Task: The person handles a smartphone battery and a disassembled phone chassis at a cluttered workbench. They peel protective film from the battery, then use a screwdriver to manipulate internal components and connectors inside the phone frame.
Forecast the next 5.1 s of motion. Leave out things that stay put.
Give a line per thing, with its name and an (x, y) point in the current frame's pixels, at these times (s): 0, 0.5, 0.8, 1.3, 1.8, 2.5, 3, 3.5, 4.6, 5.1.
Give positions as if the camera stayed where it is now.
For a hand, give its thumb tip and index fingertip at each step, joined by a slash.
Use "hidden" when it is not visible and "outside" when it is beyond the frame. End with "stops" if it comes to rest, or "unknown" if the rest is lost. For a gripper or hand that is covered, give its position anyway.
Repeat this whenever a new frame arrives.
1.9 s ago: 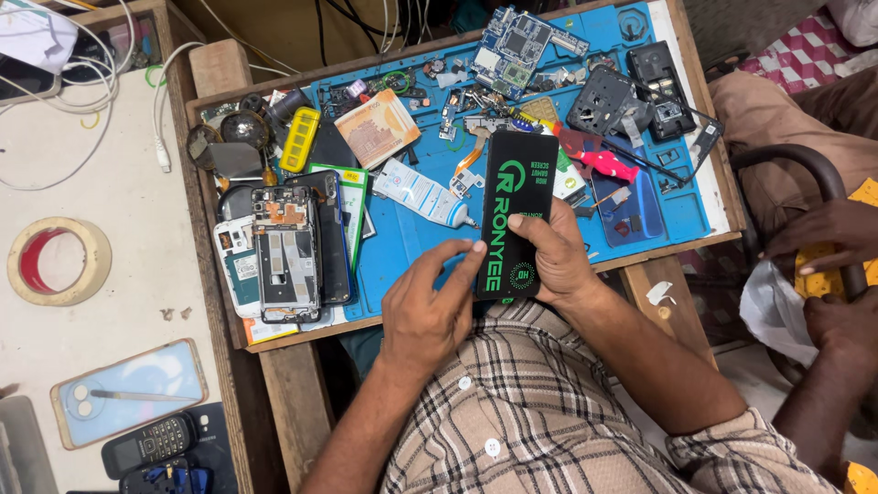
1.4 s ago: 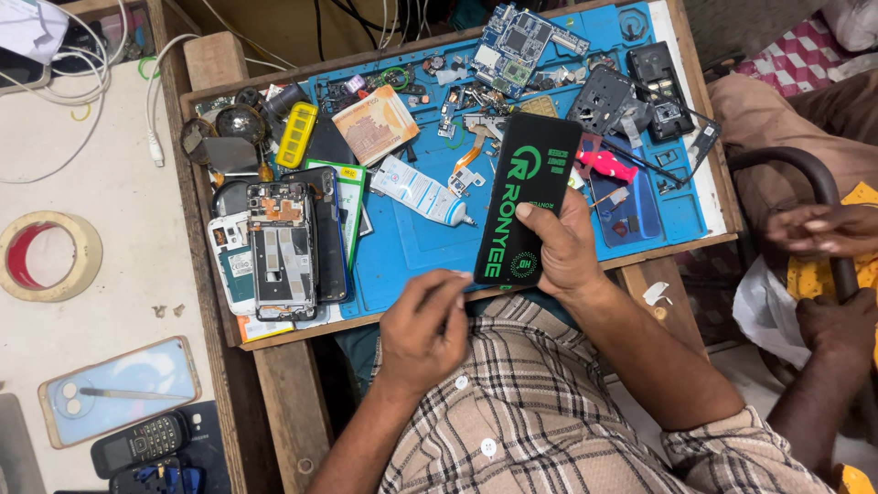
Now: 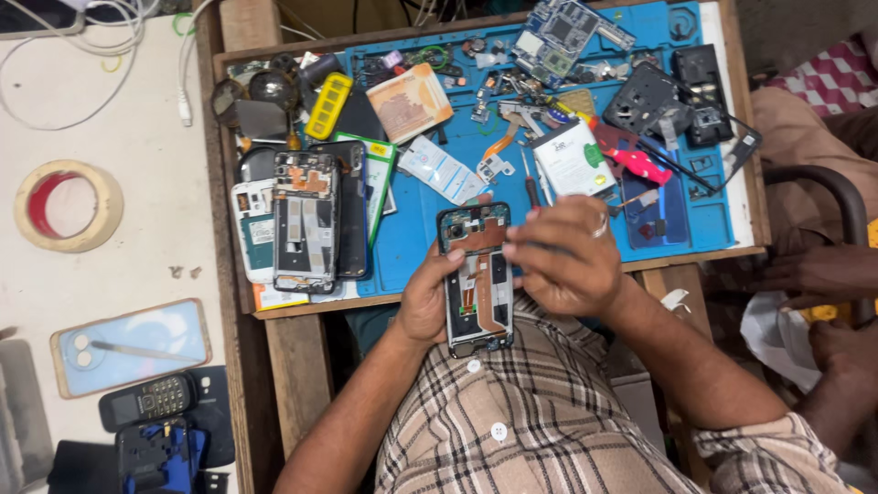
disassembled smartphone chassis with black and green screen film: (477, 279) (487, 283) (487, 288) (491, 284) (490, 281) (492, 282) (495, 288) stops
left hand: (457, 250)/(487, 205) (449, 240)/(487, 199) (467, 255)/(490, 205) (481, 254)/(488, 202) (478, 251)/(483, 202) (478, 249)/(480, 202) (485, 253)/(482, 204) (482, 253)/(485, 205) (480, 253)/(495, 221) (483, 254)/(484, 205)
right hand: (507, 276)/(504, 247) (488, 252)/(478, 231) (482, 253)/(470, 236) (501, 259)/(504, 212) (507, 266)/(509, 224) (509, 271)/(516, 220) (511, 272)/(517, 230) (523, 277)/(509, 230) (520, 259)/(508, 230) (519, 233)/(513, 213)

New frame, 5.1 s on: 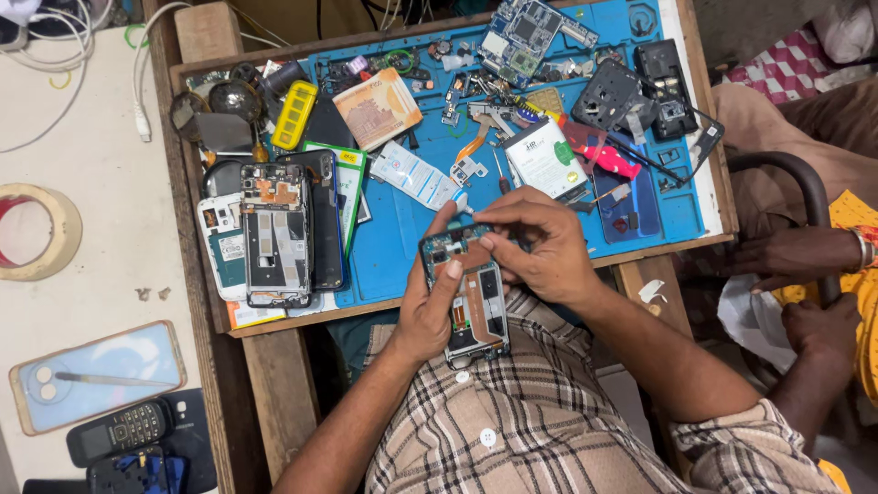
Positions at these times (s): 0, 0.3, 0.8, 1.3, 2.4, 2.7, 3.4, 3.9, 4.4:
disassembled smartphone chassis with black and green screen film: (466, 294) (462, 286) (437, 256) (445, 255) (439, 260) stops
left hand: (452, 261)/(451, 210) (449, 249)/(444, 203) (407, 230)/(401, 179) (381, 252)/(394, 187) (368, 241)/(441, 199) (364, 244)/(435, 200) (369, 250)/(425, 191) (375, 253)/(422, 191) (371, 260)/(417, 195)
right hand: (487, 237)/(480, 217) (480, 238)/(469, 202) (443, 287)/(460, 261) (429, 272)/(440, 232) (450, 262)/(443, 251) (433, 287)/(438, 257) (440, 272)/(433, 246) (441, 273)/(431, 247) (454, 281)/(442, 255)

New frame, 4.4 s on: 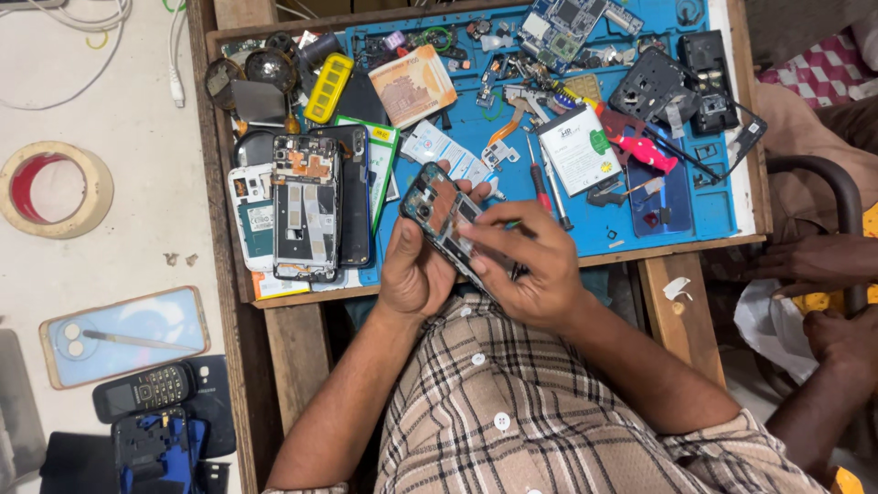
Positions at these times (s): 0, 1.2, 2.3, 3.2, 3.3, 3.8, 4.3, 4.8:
left hand: (399, 228)/(445, 168) (401, 249)/(449, 174) (397, 243)/(436, 170) (405, 244)/(438, 173) stops
right hand: (479, 256)/(469, 229) (453, 268)/(457, 225) (453, 249)/(448, 225) (457, 251)/(451, 230) stops

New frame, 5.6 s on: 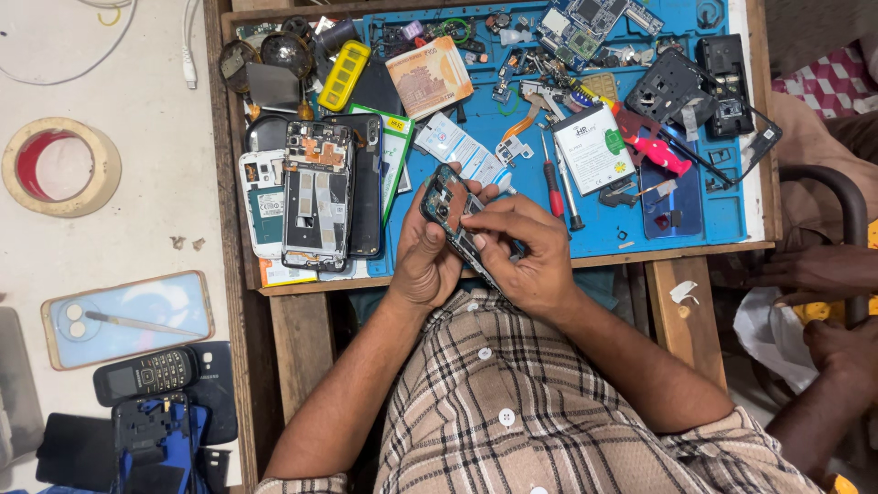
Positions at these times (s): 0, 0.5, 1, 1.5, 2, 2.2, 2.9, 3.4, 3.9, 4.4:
right hand: (481, 236)/(468, 220) (482, 239)/(470, 219) (480, 245)/(470, 220) (481, 244)/(469, 221) (480, 243)/(470, 222) (474, 257)/(468, 223) (466, 273)/(469, 220) stops

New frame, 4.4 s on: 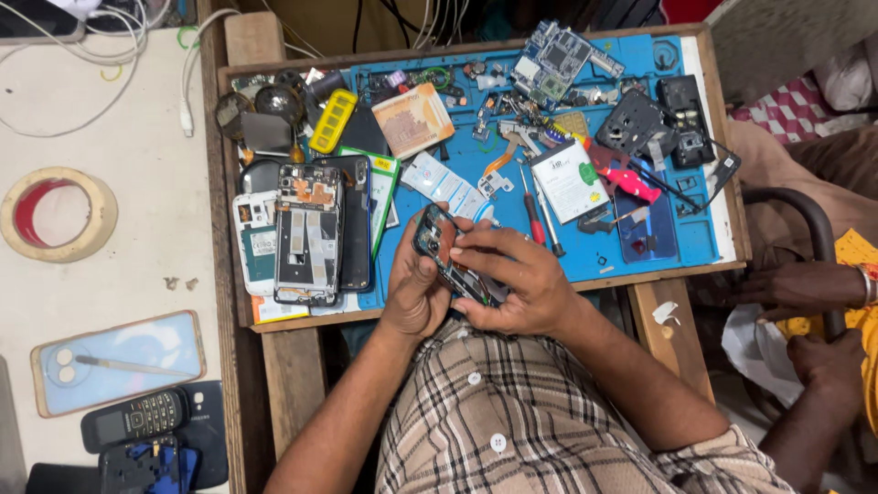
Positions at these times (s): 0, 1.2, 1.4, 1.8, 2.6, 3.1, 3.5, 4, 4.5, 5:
disassembled smartphone chassis with black and green screen film: (460, 262) (484, 313) (487, 312) (493, 301) (492, 300) (491, 297) (488, 299) (488, 300) (487, 301) (481, 297)
left hand: (425, 264)/(446, 204) (422, 259)/(501, 258) (435, 261)/(503, 260) (492, 339)/(482, 253) (482, 289)/(491, 260) (482, 288)/(484, 246) (479, 315)/(463, 248) (482, 289)/(487, 258) (480, 284)/(484, 251) (472, 275)/(478, 240)
right hand: (459, 305)/(455, 254) (484, 294)/(466, 234) (486, 285)/(472, 231) (493, 284)/(482, 230) (494, 286)/(478, 228) (488, 280)/(474, 222) (488, 294)/(477, 222) (490, 283)/(471, 225) (491, 285)/(469, 232) (509, 257)/(497, 212)

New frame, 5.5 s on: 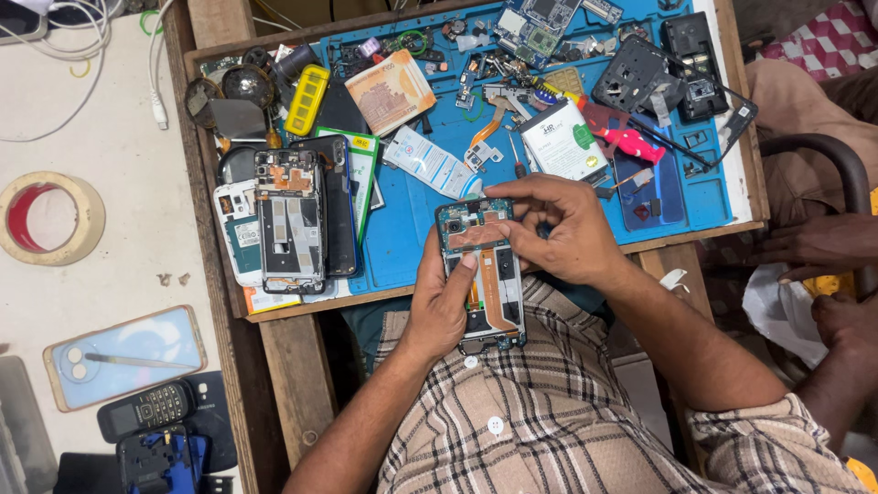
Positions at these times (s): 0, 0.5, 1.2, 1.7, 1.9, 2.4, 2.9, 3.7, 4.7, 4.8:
disassembled smartphone chassis with black and green screen film: (481, 274) (480, 267) (460, 241) (450, 239) (451, 240) (451, 241) (455, 239) (459, 238) (456, 244) (454, 245)
left hand: (470, 253)/(468, 213) (466, 261)/(459, 202) (412, 233)/(447, 192) (382, 235)/(444, 192) (384, 236)/(442, 193) (394, 234)/(444, 193) (399, 240)/(452, 195) (409, 237)/(453, 197) (419, 254)/(441, 197) (417, 257)/(439, 195)
right hand: (501, 226)/(489, 195) (476, 251)/(467, 228) (475, 261)/(473, 231) (451, 261)/(455, 236) (450, 260)/(444, 231) (457, 260)/(443, 233) (466, 256)/(451, 232) (471, 257)/(453, 233) (456, 286)/(450, 243) (452, 285)/(447, 244)

